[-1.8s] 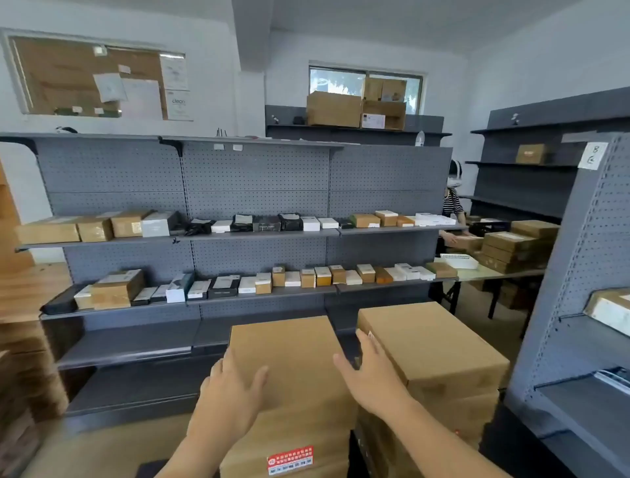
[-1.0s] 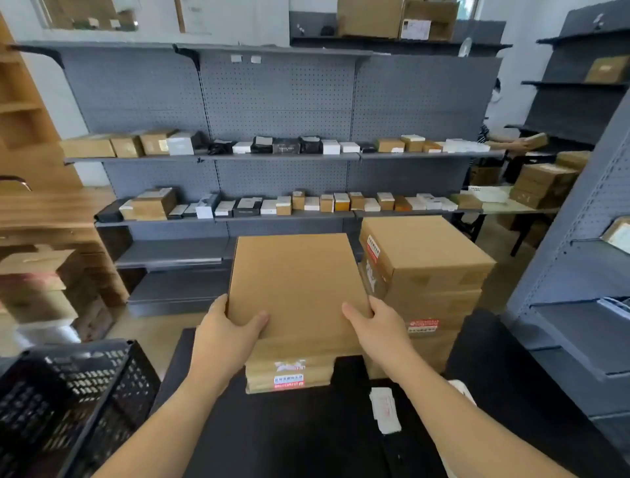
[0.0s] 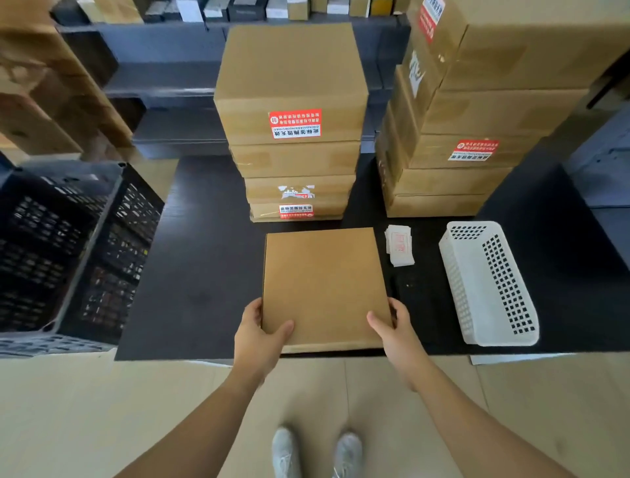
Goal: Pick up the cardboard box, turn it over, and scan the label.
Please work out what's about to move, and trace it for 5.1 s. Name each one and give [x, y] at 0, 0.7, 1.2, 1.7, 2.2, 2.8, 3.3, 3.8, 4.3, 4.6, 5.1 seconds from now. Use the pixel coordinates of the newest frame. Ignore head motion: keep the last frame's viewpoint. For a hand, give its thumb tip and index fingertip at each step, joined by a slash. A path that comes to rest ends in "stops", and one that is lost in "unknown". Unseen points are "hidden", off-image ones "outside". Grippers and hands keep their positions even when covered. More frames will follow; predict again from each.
cardboard box with shipping label: [326, 288] [336, 263] [310, 290] [305, 308] [287, 297] [329, 298] stops
black handheld scanner: [409, 301] [409, 301] [409, 301] [409, 301] [409, 301] [409, 301] [411, 296] [411, 299] [416, 296] [419, 291] [398, 291]
left hand: [291, 324]/[266, 299] [317, 260]/[328, 270] [270, 302]/[271, 293] [269, 276]/[261, 243] [270, 290]/[253, 256] [286, 342]/[291, 303] [290, 347]/[287, 311] [289, 348]/[287, 313] [291, 349]/[289, 317] [290, 347]/[295, 316] [293, 335]/[302, 310]
right hand: [368, 311]/[384, 297] [329, 289]/[340, 255] [348, 316]/[371, 298] [351, 289]/[352, 258] [332, 308]/[359, 285] [382, 286]/[402, 263] [390, 286]/[435, 284] [391, 297]/[428, 295] [395, 297]/[435, 286] [396, 290]/[422, 288] [379, 300]/[397, 293]

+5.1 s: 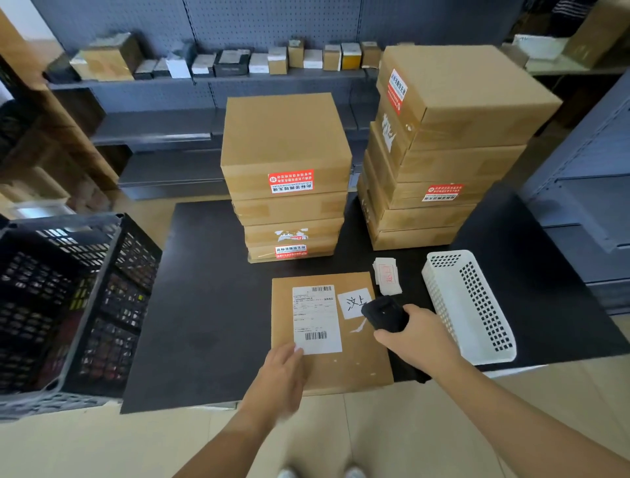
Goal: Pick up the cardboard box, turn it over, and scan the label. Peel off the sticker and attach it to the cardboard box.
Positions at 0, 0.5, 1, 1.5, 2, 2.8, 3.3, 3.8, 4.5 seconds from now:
black handheld scanner: [392, 323] [377, 337] [378, 340] [409, 325] [403, 321] [405, 337] stops
white sticker with red characters: [387, 275] [387, 275] [387, 275] [387, 275] [387, 275] [388, 275] [390, 271] [393, 258] [392, 56]
left hand: [300, 372]/[306, 347] [305, 376]/[305, 345] [304, 374]/[304, 342] [301, 393]/[303, 351] [302, 387]/[302, 349] [382, 267]/[382, 258] [386, 264]/[381, 260] [385, 246]/[385, 251] [368, 60]/[370, 37]
right hand: [376, 333]/[391, 325] [363, 343]/[381, 330] [364, 346]/[385, 336] [390, 325]/[421, 327] [383, 325]/[412, 319] [387, 280]/[397, 282] [398, 278]/[402, 279] [402, 266]/[404, 264] [445, 56]/[437, 36]

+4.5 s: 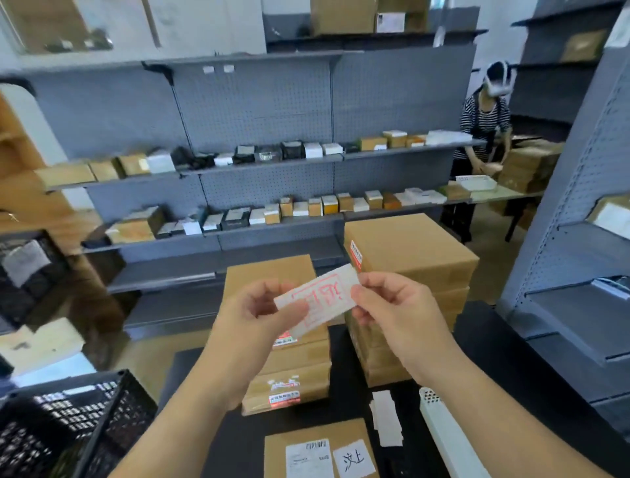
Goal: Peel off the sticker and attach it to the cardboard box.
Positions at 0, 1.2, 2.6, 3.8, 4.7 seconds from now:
white sticker with red characters: [320, 299] [279, 289] [320, 252] [447, 363] [418, 434]
white sticker backing paper: hidden hidden hidden [489, 384] [492, 469]
left hand: [305, 303]/[306, 288] [284, 250]/[296, 259] [318, 257]/[318, 254] [426, 364]/[433, 366] [400, 434]/[404, 436]
right hand: [355, 291]/[347, 282] [335, 241]/[325, 249] [332, 245]/[322, 256] [515, 408]/[516, 424] [497, 469]/outside

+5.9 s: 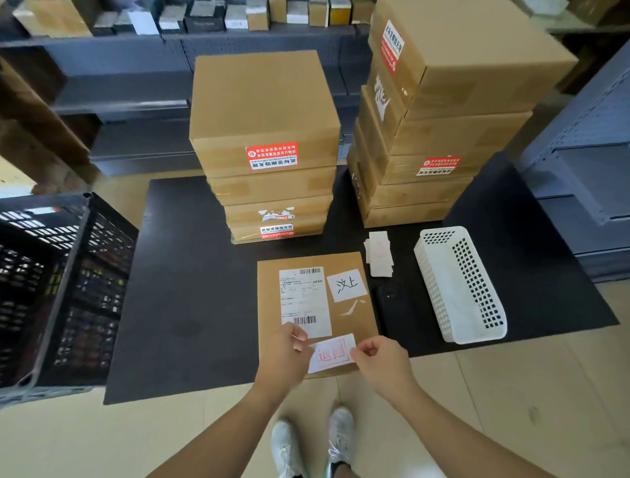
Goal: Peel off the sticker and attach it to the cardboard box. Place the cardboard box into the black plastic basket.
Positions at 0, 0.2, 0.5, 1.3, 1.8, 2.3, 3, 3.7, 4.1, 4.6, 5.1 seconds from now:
cardboard box with shipping label: [317, 313] [317, 313] [317, 313] [317, 313] [317, 313] [316, 312] [223, 303] hidden hidden hidden outside
white sticker with red characters: [331, 353] [331, 352] [331, 351] [322, 352] [328, 352] [327, 352] [256, 349] outside outside outside outside
left hand: [307, 344]/[304, 339] [306, 342]/[307, 339] [311, 346]/[310, 344] [309, 365]/[313, 345] [303, 363]/[308, 351] [284, 338]/[274, 326] [185, 355]/[162, 337] unknown
right hand: [353, 351]/[356, 354] [351, 352]/[352, 356] [349, 350]/[353, 350] [336, 356]/[331, 349] [348, 358]/[346, 342] [356, 326]/[360, 317] [289, 297]/[292, 275] outside outside outside outside

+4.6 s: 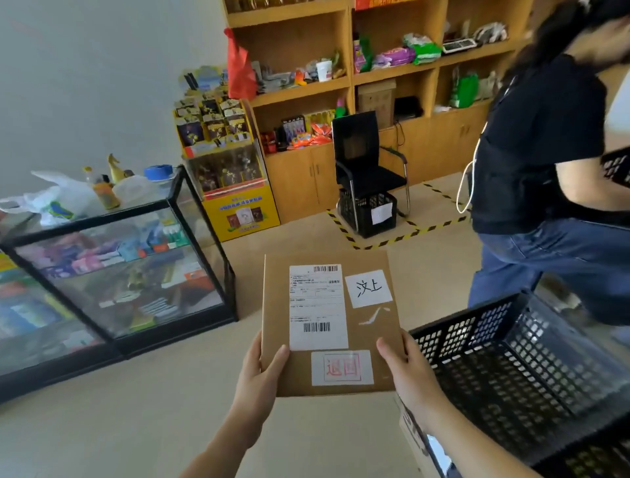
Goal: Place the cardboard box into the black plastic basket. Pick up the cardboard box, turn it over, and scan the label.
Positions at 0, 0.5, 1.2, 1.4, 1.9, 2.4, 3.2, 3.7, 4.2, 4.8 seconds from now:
cardboard box with shipping label: [331, 321] [452, 304] [521, 363] [520, 371] [515, 379] [519, 319] hidden hidden hidden hidden
white sticker with red characters: [342, 368] [434, 328] [513, 374] [511, 382] [498, 395] [508, 328] hidden hidden hidden hidden
left hand: [287, 346]/[279, 328] [413, 290]/[412, 282] [496, 341]/[486, 340] [495, 348]/[483, 343] [482, 365]/[475, 356] [557, 288]/[557, 289] unknown
right hand: [379, 340]/[380, 327] [474, 345]/[489, 348] [537, 388]/[542, 404] [536, 392]/[545, 414] [520, 410]/[545, 432] [579, 295]/[611, 302] unknown

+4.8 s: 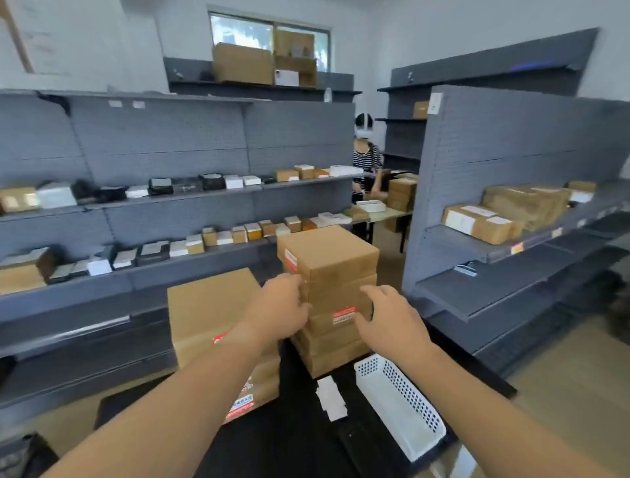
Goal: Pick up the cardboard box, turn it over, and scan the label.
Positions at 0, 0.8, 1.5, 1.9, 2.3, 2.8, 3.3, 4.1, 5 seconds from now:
cardboard box with shipping label: [215, 310] [222, 303] [277, 440] [278, 450] [274, 416] outside [272, 463] stops
black handheld scanner: [359, 448] [359, 448] [359, 448] [359, 448] [359, 448] [359, 448] [359, 448] [355, 442] [334, 422]
left hand: [311, 303]/[306, 290] [183, 322]/[170, 333] outside outside [267, 433]/[267, 439] outside outside outside outside
right hand: [355, 310]/[360, 286] [256, 296]/[264, 297] [334, 466]/[334, 440] [323, 451]/[327, 439] [290, 448]/[296, 410] outside/[304, 466] [337, 458]/[348, 453] [342, 453]/[370, 440] [324, 435]/[341, 428]

